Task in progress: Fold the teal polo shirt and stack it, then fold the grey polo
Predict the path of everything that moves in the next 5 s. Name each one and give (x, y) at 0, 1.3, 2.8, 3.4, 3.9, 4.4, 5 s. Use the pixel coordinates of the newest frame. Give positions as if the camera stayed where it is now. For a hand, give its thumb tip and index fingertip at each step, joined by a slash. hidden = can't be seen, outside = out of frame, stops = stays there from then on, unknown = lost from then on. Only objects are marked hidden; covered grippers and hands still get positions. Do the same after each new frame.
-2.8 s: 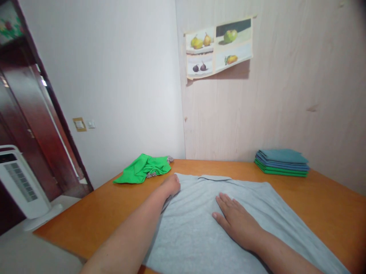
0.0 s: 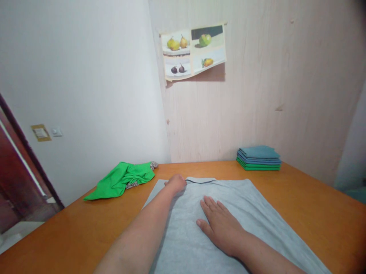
right hand: (198, 221)/(202, 203) (219, 200)/(228, 191) (251, 186)/(250, 189) (232, 187)/(233, 188) (232, 182)/(235, 185) (247, 183)/(251, 190) (253, 188)/(252, 190)

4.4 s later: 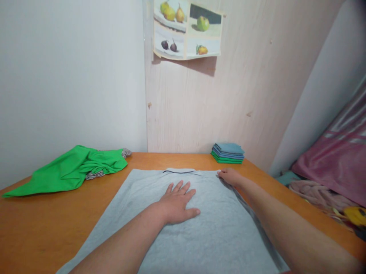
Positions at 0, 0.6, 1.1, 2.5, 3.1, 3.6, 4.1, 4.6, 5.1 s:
grey polo shirt: (178, 218) (178, 216) (178, 215) (182, 216) (182, 215) (182, 217) (182, 212) stops
right hand: (219, 174)/(221, 179) (223, 178)/(222, 179) (203, 186)/(205, 178) (201, 183)/(206, 174) (198, 188)/(203, 178) (201, 185)/(207, 176) (194, 198)/(198, 186) (210, 209)/(214, 194) (221, 209)/(225, 195)

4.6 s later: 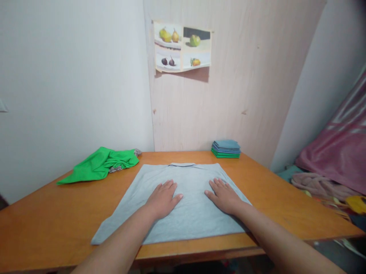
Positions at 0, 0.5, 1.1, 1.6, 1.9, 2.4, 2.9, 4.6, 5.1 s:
left hand: (182, 196)/(177, 185) (179, 195)/(175, 187) (157, 195)/(151, 187) (160, 209)/(154, 193) (160, 208)/(154, 193) (160, 210)/(154, 194) (162, 190)/(159, 181) (163, 176)/(160, 169) (163, 175)/(160, 172)
right hand: (206, 192)/(211, 182) (216, 193)/(221, 184) (216, 191)/(221, 183) (215, 202)/(219, 190) (236, 180)/(230, 180) (235, 197)/(238, 189) (214, 186)/(217, 177) unknown

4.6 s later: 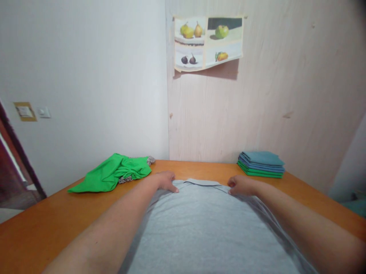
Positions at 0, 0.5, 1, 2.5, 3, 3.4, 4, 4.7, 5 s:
grey polo shirt: (206, 227) (205, 229) (211, 248) outside outside outside outside (217, 263) (214, 270)
left hand: (177, 193)/(174, 182) (177, 192)/(174, 186) (171, 196)/(168, 194) outside outside/(145, 272) outside (93, 258)/(99, 261) (135, 210)/(134, 213) (134, 215)/(132, 210)

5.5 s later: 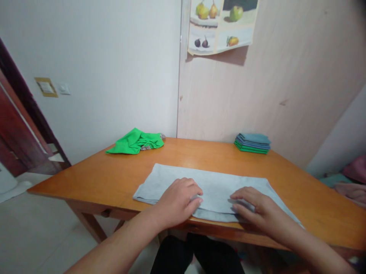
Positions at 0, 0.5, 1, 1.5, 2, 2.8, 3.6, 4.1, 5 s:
grey polo shirt: (212, 193) (213, 193) (214, 193) (214, 194) (215, 195) (215, 199) (215, 199) (217, 199) (203, 175)
left hand: (200, 201)/(201, 197) (203, 214)/(205, 202) (197, 203)/(204, 201) (196, 210)/(197, 210) (183, 208)/(190, 208) (173, 193)/(171, 196) (176, 182)/(169, 171) (177, 182)/(170, 170) unknown
right hand: (236, 207)/(232, 202) (232, 213)/(230, 213) (237, 210)/(232, 210) (239, 219)/(235, 221) (228, 219)/(226, 221) (184, 200)/(183, 185) unknown

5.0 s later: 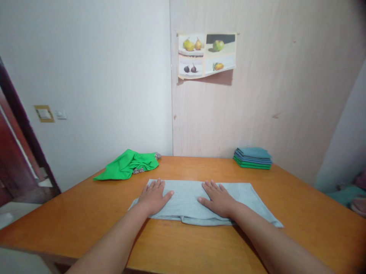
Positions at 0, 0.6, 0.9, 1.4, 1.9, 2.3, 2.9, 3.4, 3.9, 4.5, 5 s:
grey polo shirt: (202, 202) (198, 203) (195, 203) (194, 203) (195, 203) (195, 203) (195, 203) (193, 203) (192, 203) (192, 202) (192, 200)
right hand: (199, 199)/(204, 184) (219, 178)/(221, 176) (213, 186)/(219, 179) (232, 188)/(238, 182) (235, 190)/(242, 183) (235, 189)/(242, 183) (217, 199)/(221, 188) (224, 193)/(232, 184) (228, 190)/(239, 184) (230, 187)/(240, 181) (279, 73)/(298, 45)

